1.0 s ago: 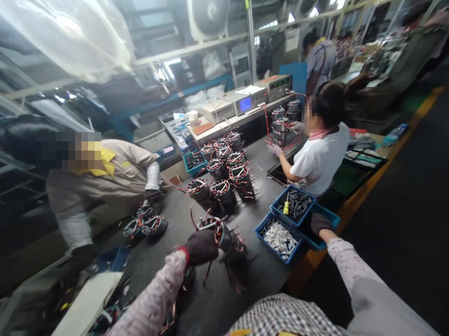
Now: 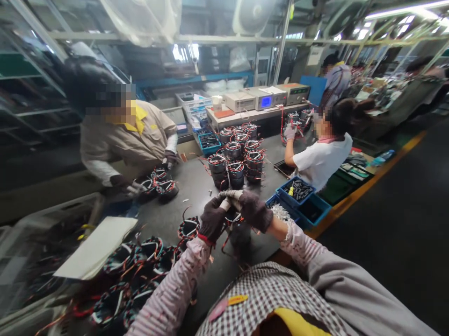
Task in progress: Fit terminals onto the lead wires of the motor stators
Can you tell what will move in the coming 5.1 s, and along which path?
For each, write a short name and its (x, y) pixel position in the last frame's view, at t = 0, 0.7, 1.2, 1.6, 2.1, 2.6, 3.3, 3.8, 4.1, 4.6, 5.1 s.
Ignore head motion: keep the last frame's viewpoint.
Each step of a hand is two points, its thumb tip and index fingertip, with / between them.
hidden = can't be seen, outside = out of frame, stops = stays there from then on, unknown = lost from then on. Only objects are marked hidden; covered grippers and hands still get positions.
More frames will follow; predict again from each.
motor stator stack with lead wires: (236, 217) (238, 220) (247, 218) (248, 220) (243, 218) (246, 217) (246, 215) (245, 214) (244, 215) (244, 215) (241, 218)
left hand: (237, 198)/(235, 198) (243, 203)/(237, 204) (242, 197)/(238, 201) (247, 203)/(242, 202) (243, 202)/(232, 201) (250, 204)/(242, 204) (246, 203)/(237, 203) (244, 202)/(235, 202) (246, 201)/(236, 202) (245, 203)/(236, 202) (248, 204)/(238, 203)
right hand: (228, 202)/(219, 197) (254, 201)/(256, 200) (250, 198)/(247, 197) unknown

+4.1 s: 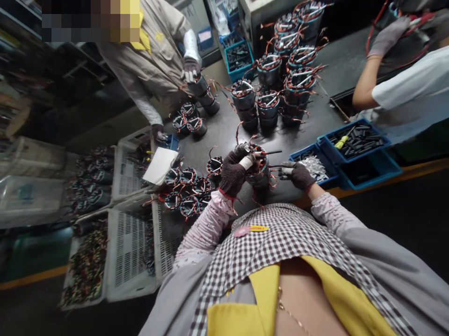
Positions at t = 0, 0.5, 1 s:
right hand: (277, 168)/(282, 165) (276, 172)/(279, 171) (265, 173)/(267, 173)

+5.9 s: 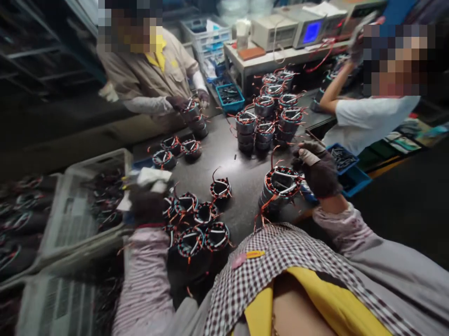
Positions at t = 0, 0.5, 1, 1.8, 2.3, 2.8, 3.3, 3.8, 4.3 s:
motor stator stack with lead wires: (279, 192) (288, 189) (278, 191) (279, 189) (280, 189) (278, 186) (282, 185) (276, 187) (279, 185)
right hand: (295, 150)/(298, 147) (301, 169)/(299, 168) (303, 159)/(302, 159) (291, 157)/(291, 157) (281, 164)/(281, 163) (278, 173)/(274, 168) (282, 173)/(274, 170) (271, 175)/(269, 175) (275, 156)/(275, 161)

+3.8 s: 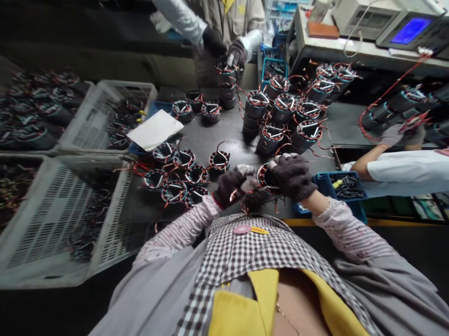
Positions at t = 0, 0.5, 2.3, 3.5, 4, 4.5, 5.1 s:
motor stator stack with lead wires: (269, 182) (272, 182) (272, 183) (268, 188) (268, 186) (263, 189) (265, 184)
right hand: (270, 170)/(269, 170) (283, 153)/(281, 158) (274, 164)/(275, 166) (272, 178)/(271, 162) (271, 177)/(270, 160) (272, 178)/(270, 158) (269, 177)/(267, 162)

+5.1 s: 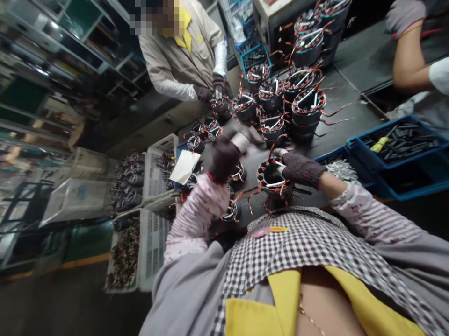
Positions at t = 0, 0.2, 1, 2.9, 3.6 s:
left hand: (254, 142)/(260, 147) (257, 153)/(260, 164) (278, 196)/(285, 185) unknown
right hand: (275, 173)/(270, 158) (270, 170)/(270, 148) (348, 167)/(343, 169) (284, 175)/(285, 174) (272, 168)/(277, 173)

